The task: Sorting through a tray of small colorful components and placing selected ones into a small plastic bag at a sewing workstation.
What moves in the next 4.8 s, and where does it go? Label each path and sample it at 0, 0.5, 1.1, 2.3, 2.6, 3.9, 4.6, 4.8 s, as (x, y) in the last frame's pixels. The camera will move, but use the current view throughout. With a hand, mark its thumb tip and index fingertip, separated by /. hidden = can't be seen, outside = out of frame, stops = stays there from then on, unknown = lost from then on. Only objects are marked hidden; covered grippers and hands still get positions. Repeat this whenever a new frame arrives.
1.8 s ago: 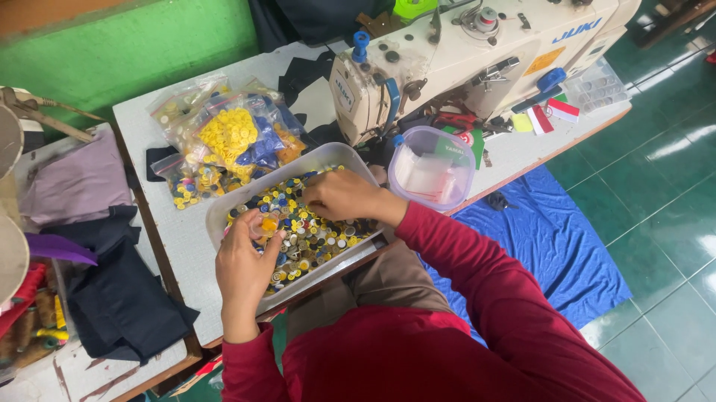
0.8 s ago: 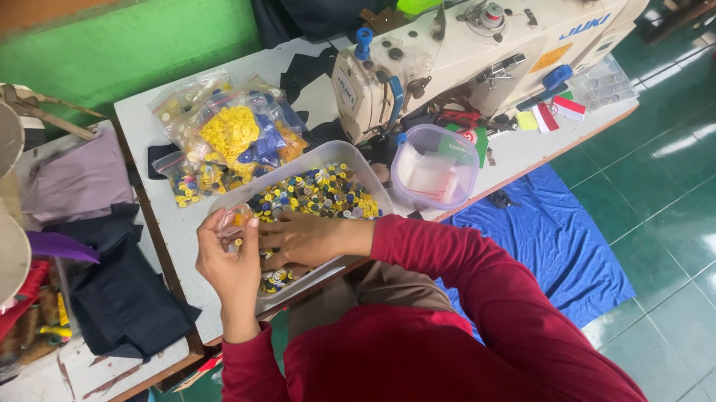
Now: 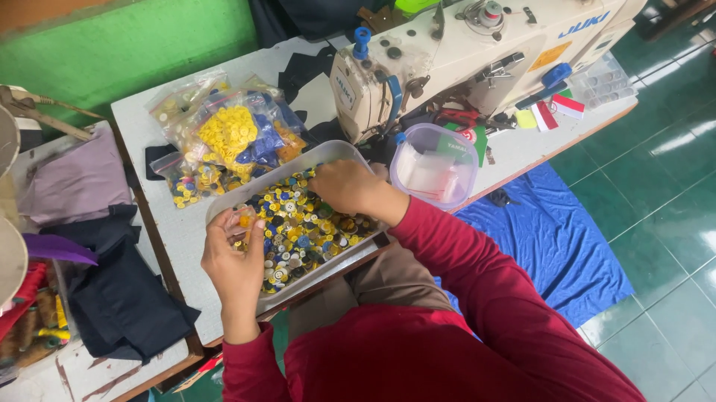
small clear plastic bag of orange buttons: (241, 221) (244, 221) (247, 222) (249, 221) (250, 220) (261, 222) stops
left hand: (259, 222)/(229, 212) (262, 223)/(233, 212) (263, 222)/(233, 211) (265, 223)/(236, 212) (268, 222)/(239, 211) (280, 226)/(250, 205) stops
right hand: (335, 195)/(331, 193) (327, 226)/(330, 228) (320, 228)/(325, 229) (314, 201)/(307, 201) (302, 193)/(302, 192) (305, 210)/(302, 218) (294, 212)/(292, 213) (298, 212)/(295, 214)

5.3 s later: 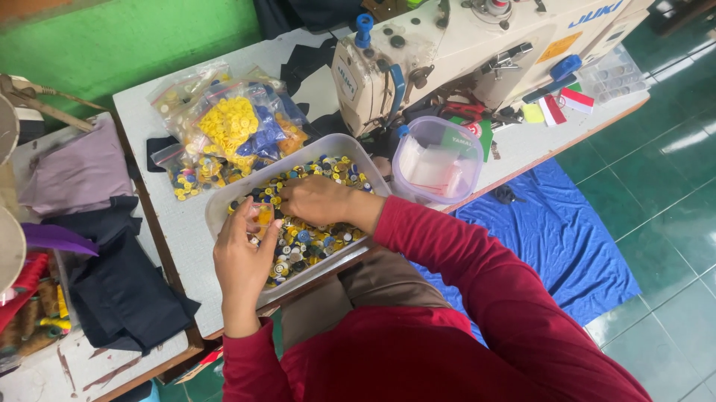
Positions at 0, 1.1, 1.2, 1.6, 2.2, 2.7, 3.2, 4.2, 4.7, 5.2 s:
right hand: (296, 211)/(293, 211) (270, 191)/(265, 192) (284, 205)/(280, 202) (298, 220)/(300, 216) (296, 216)/(295, 217) (291, 191)/(288, 192) (292, 220)/(294, 216) (303, 216)/(309, 217) (309, 224)/(305, 221) (267, 199)/(263, 197)

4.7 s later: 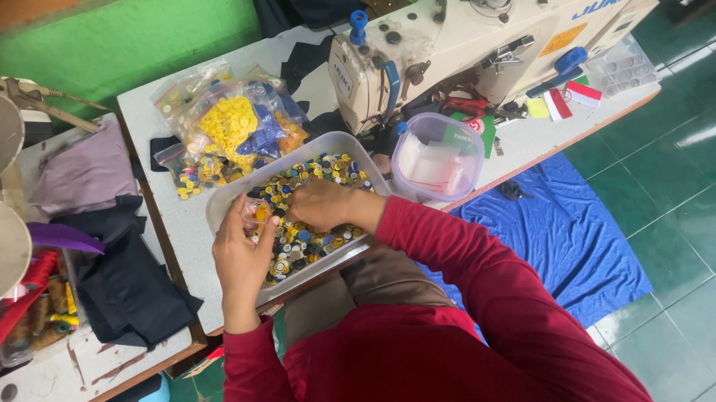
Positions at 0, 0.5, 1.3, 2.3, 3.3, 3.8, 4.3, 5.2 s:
right hand: (310, 223)/(306, 220) (266, 199)/(262, 197) (266, 193)/(270, 193) (284, 207)/(286, 211) (265, 199)/(260, 194) (269, 210)/(261, 210) (266, 213)/(261, 218) (260, 205)/(250, 204)

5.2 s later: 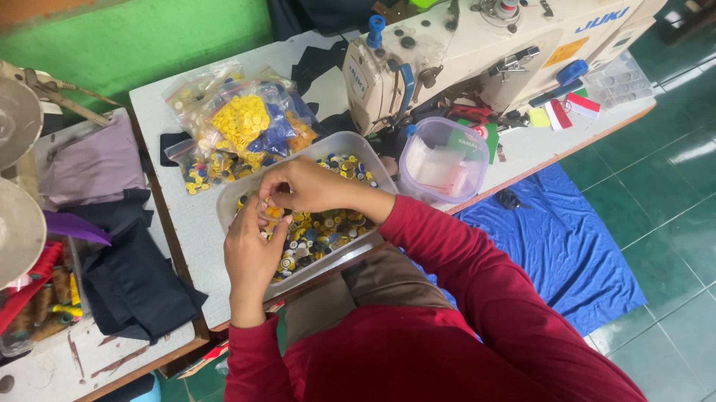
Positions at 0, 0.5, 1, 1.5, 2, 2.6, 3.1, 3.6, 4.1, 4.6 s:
right hand: (270, 201)/(261, 200) (328, 182)/(330, 187) (318, 188)/(320, 190) (292, 197)/(285, 196) (292, 192)/(286, 196) (273, 199)/(265, 193) (277, 205)/(256, 213) (332, 194)/(332, 184) (348, 184)/(343, 181) (341, 188)/(335, 190)

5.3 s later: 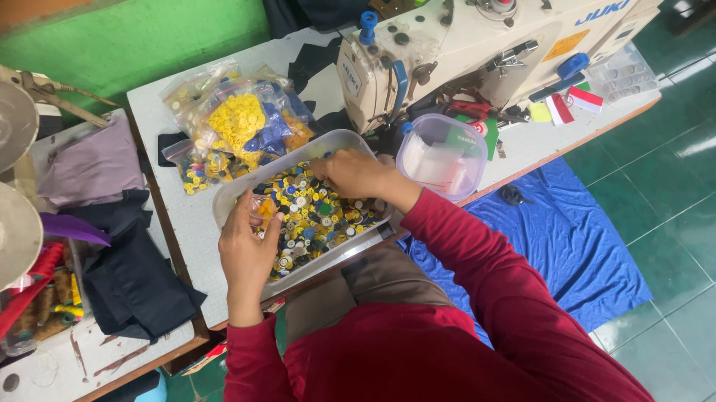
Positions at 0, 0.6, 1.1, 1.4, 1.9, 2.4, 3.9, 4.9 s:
right hand: (332, 181)/(330, 183) (321, 184)/(323, 185) (276, 210)/(267, 211) (288, 186)/(281, 188) (321, 190)/(321, 192) (317, 181)/(317, 182) (337, 209)/(339, 210) (286, 213)/(273, 222)

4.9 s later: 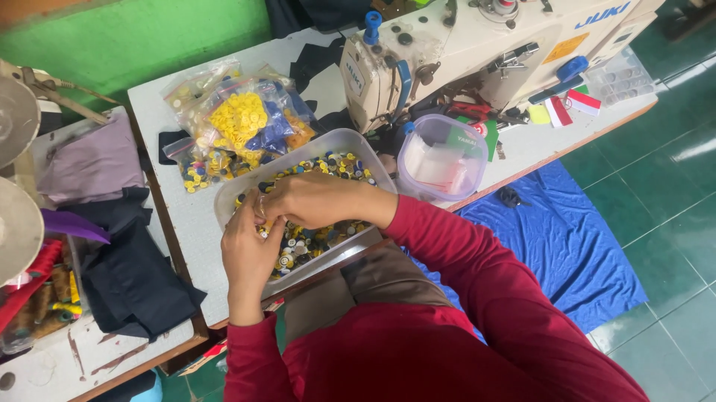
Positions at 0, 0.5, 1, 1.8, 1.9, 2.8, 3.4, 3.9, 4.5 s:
right hand: (286, 212)/(273, 222) (327, 194)/(327, 200) (317, 203)/(312, 203) (336, 206)/(337, 207) (336, 205)/(338, 205) (310, 197)/(313, 197) (277, 219)/(275, 222) (317, 202)/(314, 206) (328, 205)/(327, 207)

